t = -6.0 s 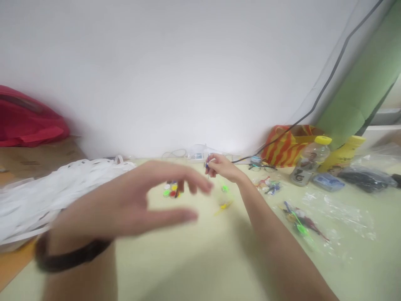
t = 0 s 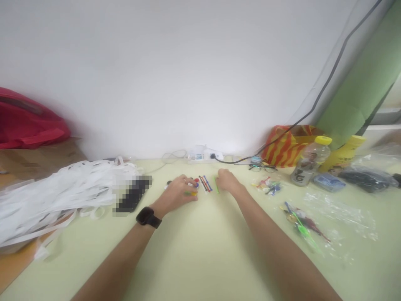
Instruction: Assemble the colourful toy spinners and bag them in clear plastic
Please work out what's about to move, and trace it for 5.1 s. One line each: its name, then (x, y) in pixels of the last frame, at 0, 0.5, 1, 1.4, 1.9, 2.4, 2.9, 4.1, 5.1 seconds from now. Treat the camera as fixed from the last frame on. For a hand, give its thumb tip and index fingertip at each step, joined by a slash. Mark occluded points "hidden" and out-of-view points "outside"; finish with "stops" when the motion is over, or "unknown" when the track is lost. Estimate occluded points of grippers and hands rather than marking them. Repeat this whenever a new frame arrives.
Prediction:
clear plastic bag: (268, 186) (268, 186) (268, 186) (268, 186) (268, 186) (268, 186) (265, 189) (258, 148) hidden
left hand: (198, 198)/(199, 197) (179, 179)/(180, 170) (186, 187)/(189, 178) (179, 181)/(181, 175) (183, 185)/(186, 178) (182, 184)/(184, 177) (213, 185)/(217, 179) (233, 213)/(232, 190) (229, 203)/(231, 203)
right hand: (218, 182)/(217, 181) (203, 189)/(203, 193) (198, 190)/(196, 191) (186, 191)/(184, 182) (187, 187)/(190, 177) (184, 187)/(190, 175) (254, 188)/(261, 183) (266, 128)/(261, 130) (244, 193)/(240, 192)

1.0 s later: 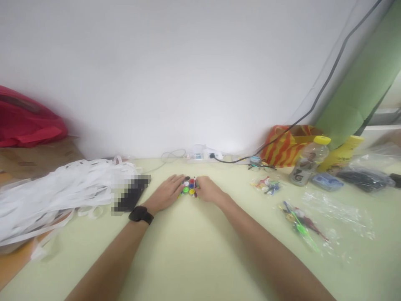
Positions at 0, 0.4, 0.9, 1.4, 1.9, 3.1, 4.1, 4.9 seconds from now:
clear plastic bag: (266, 186) (266, 186) (266, 186) (266, 186) (264, 189) (257, 148) hidden hidden
green toy spinner: hidden hidden hidden hidden hidden (234, 188) (238, 194) (209, 173)
left hand: (185, 187)/(188, 177) (178, 181)/(180, 174) (182, 185)/(185, 177) (181, 184)/(183, 177) (212, 185)/(216, 178) (232, 213)/(231, 190) (228, 203)/(230, 202) (211, 175)/(211, 176)
right hand: (197, 189)/(195, 191) (185, 190)/(183, 182) (186, 187)/(189, 177) (183, 187)/(189, 175) (253, 187)/(260, 183) (265, 128)/(260, 129) (243, 193)/(239, 192) (211, 175)/(211, 174)

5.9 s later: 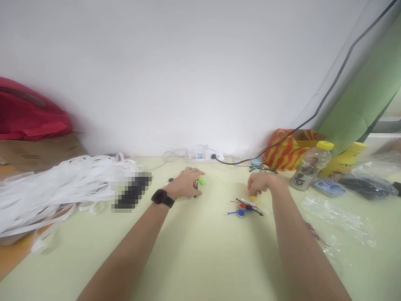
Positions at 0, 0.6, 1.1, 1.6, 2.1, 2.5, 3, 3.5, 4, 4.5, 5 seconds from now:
yellow toy spinner: (253, 197) (216, 169) (217, 177) (210, 182) stops
white toy spinner: (249, 203) hidden hidden (247, 201) (233, 167) (215, 164) (212, 170) (213, 174) (204, 189) (204, 187) (203, 186)
black toy spinner: (249, 207) (249, 207) (249, 207) (249, 207) (249, 207) (249, 207) (249, 207) (249, 207) (249, 207) (246, 193) (239, 171)
left hand: (201, 194)/(206, 176) (217, 173)/(218, 172) (216, 181)/(215, 181) (210, 184)/(213, 184) (217, 174)/(217, 170) (217, 167)/(215, 161) (214, 172)/(218, 168) (212, 179)/(213, 178) (205, 195)/(206, 194) (206, 188)/(209, 182) (208, 188)/(212, 183)
right hand: (253, 197)/(252, 194) (214, 171)/(215, 171) (218, 176)/(218, 177) (249, 201)/(247, 199) (232, 171)/(229, 169) (214, 160)/(212, 158) (212, 173)/(209, 170) (214, 169)/(213, 172) (238, 192)/(242, 191) (240, 190)/(242, 189) (239, 165)/(240, 163)

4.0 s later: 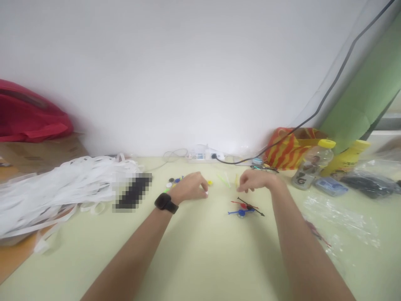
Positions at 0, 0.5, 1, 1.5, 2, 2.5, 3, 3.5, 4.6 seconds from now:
black toy spinner: (249, 207) (246, 193) (239, 170) (221, 157) (211, 165) (211, 176) (206, 188) (209, 185) (209, 185)
left hand: (205, 195)/(206, 194) (206, 188)/(210, 181) (208, 188)/(212, 182) (217, 170)/(216, 161) (216, 170)/(214, 164) (212, 186)/(210, 184) (211, 191)/(212, 189) (206, 185)/(208, 180) (202, 186)/(201, 185)
right hand: (238, 192)/(242, 191) (241, 189)/(242, 188) (239, 164)/(240, 162) (226, 156)/(231, 157) (211, 165)/(211, 164) (218, 178)/(215, 177) (239, 204)/(243, 200) (241, 206)/(245, 206) (239, 208)/(240, 208)

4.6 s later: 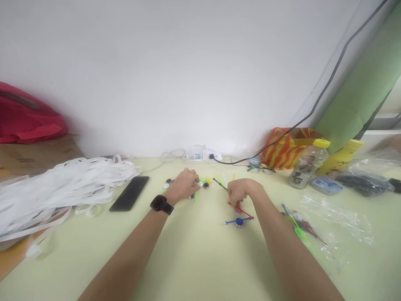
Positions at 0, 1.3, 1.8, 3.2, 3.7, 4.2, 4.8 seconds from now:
red toy spinner: (239, 209) (207, 171) (206, 175) hidden hidden hidden hidden
blue toy spinner: (239, 222) (239, 222) (239, 222) (214, 178) (215, 199) (210, 194) (206, 190)
left hand: (200, 186)/(199, 186) (209, 174)/(207, 170) (208, 183)/(207, 182) (215, 183)/(219, 180) (214, 201)/(218, 199) (212, 193)/(216, 183) (212, 192)/(213, 187)
right hand: (236, 209)/(238, 208) (206, 169)/(209, 170) (211, 177)/(209, 177) (216, 180)/(216, 178) (219, 181)/(214, 179) (216, 184)/(214, 183) (229, 180)/(228, 175)

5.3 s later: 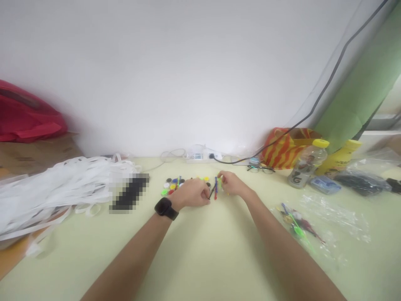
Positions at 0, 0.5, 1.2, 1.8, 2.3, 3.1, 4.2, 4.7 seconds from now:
clear plastic bag: (301, 226) (301, 226) (301, 226) (305, 228) (261, 214) (244, 180) (265, 143) (265, 143)
left hand: (208, 202)/(207, 203) (216, 199)/(212, 202) (198, 174)/(198, 171) (207, 178)/(209, 175) (212, 179)/(212, 176) (210, 179)/(210, 177) (193, 165)/(194, 162) (240, 202)/(238, 190)
right hand: (225, 185)/(217, 179) (217, 188)/(216, 186) (213, 184)/(210, 182) (311, 216)/(309, 209) (260, 198)/(266, 195) (251, 168)/(252, 171) (244, 166)/(240, 164) (250, 191)/(248, 190)

